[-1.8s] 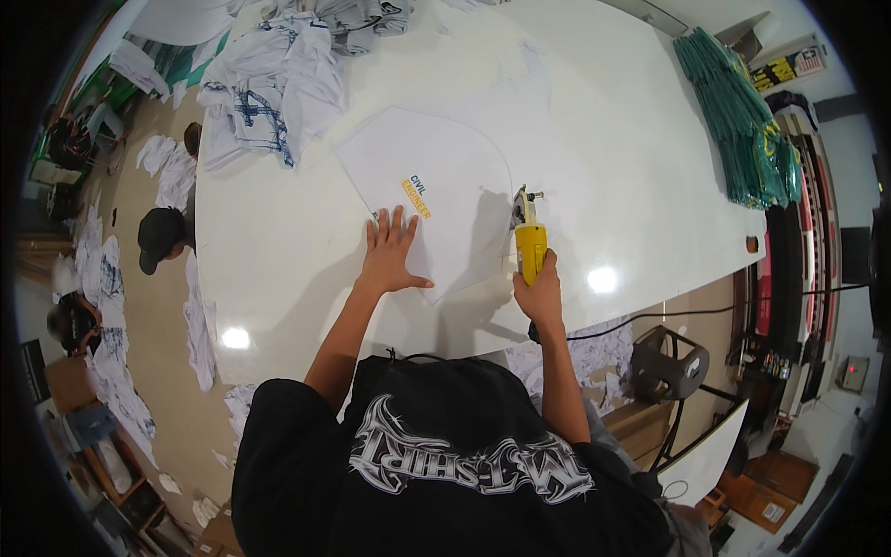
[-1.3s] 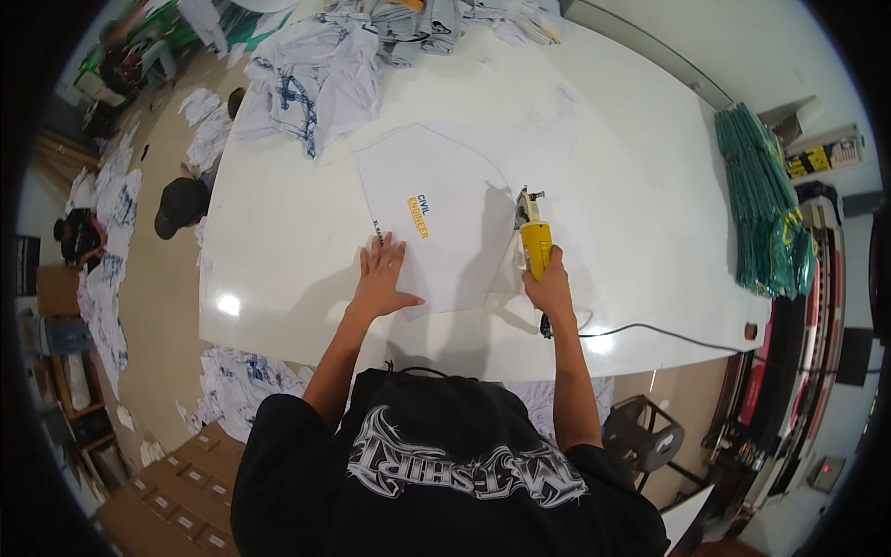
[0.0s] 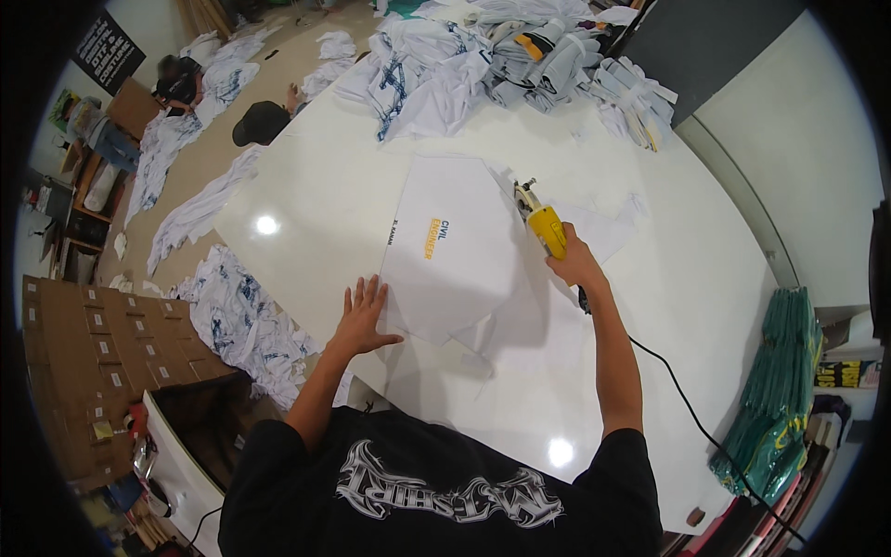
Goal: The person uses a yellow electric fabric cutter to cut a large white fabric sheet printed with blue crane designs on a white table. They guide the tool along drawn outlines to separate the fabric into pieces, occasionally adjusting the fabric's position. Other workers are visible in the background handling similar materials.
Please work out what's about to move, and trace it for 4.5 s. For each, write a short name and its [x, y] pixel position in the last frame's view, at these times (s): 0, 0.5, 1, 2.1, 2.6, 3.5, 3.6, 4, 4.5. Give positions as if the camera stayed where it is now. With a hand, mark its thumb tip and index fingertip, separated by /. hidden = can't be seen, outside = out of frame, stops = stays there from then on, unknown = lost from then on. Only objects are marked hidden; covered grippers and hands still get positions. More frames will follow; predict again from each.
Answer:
yellow electric fabric cutter: [546, 227] [529, 199] [511, 178] [491, 283] [481, 255] [462, 207] [462, 204] [477, 220] [470, 290]
white fabric sleeve piece printed CIVIL ENGINEER: hidden [450, 240] [448, 242] [366, 244] [364, 242] [364, 241] [364, 241] [355, 255] [285, 359]
right hand: [550, 259]/[563, 225] [538, 231]/[547, 199] [519, 211]/[531, 181] [495, 316]/[511, 283] [482, 288]/[501, 257] [459, 238]/[481, 215] [457, 234]/[481, 213] [468, 232]/[482, 224] [458, 306]/[483, 302]

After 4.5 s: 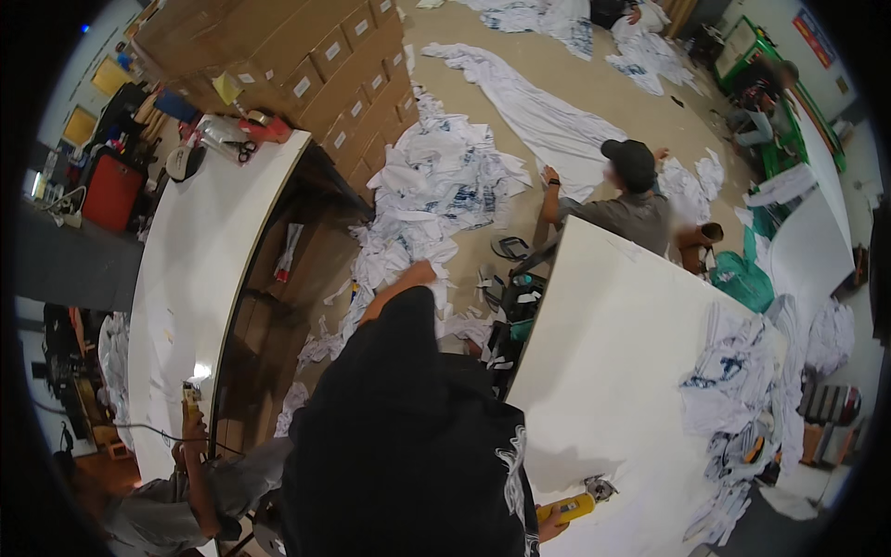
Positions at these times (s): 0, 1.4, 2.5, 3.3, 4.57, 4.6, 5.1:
yellow electric fabric cutter: [568, 508] hidden hidden hidden hidden hidden [499, 482]
white fabric sleeve piece printed CIVIL ENGINEER: [434, 295] [170, 331] stops
left hand: [444, 280]/[438, 274] [374, 412]/[372, 411] [344, 416]/[345, 416] [346, 414]/[347, 414] [340, 411]/[340, 413] [335, 408]/[335, 410] [187, 293]/[182, 299]
right hand: [556, 509]/[558, 514] [478, 361]/[487, 356] [430, 356]/[444, 351] [415, 350]/[429, 345] [402, 348]/[416, 345] [401, 349]/[415, 345] [434, 372]/[448, 370]

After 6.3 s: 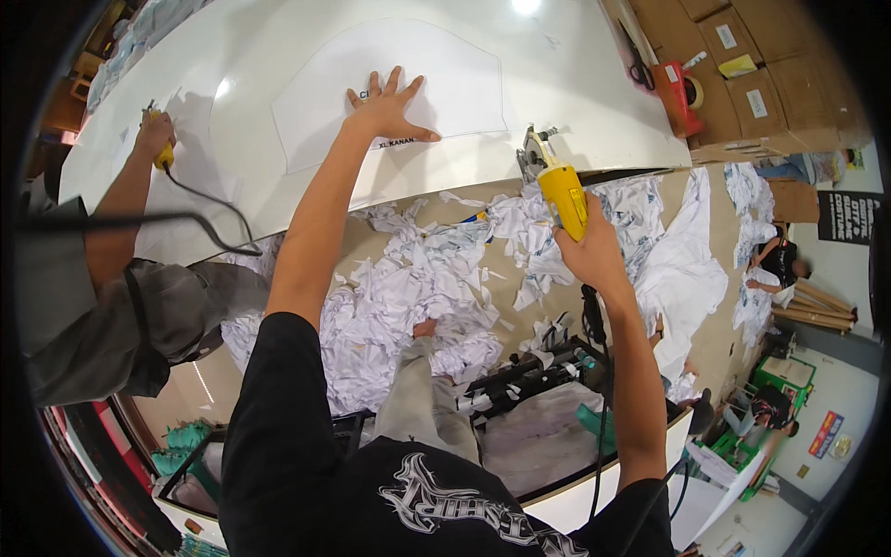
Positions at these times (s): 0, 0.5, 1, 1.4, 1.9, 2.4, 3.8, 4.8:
yellow electric fabric cutter: [560, 191] [545, 184] [537, 173] [533, 163] [535, 155] [536, 147] [605, 369] [557, 533]
white fabric sleeve piece printed CIVIL ENGINEER: [390, 95] [391, 90] [390, 94] [390, 97] hidden hidden [374, 135] [687, 275]
right hand: [563, 230]/[582, 196] [544, 222]/[568, 188] [533, 208]/[556, 182] [525, 199]/[554, 175] [525, 186]/[556, 165] [526, 180]/[556, 160] [593, 391]/[613, 370] [544, 535]/[554, 532]

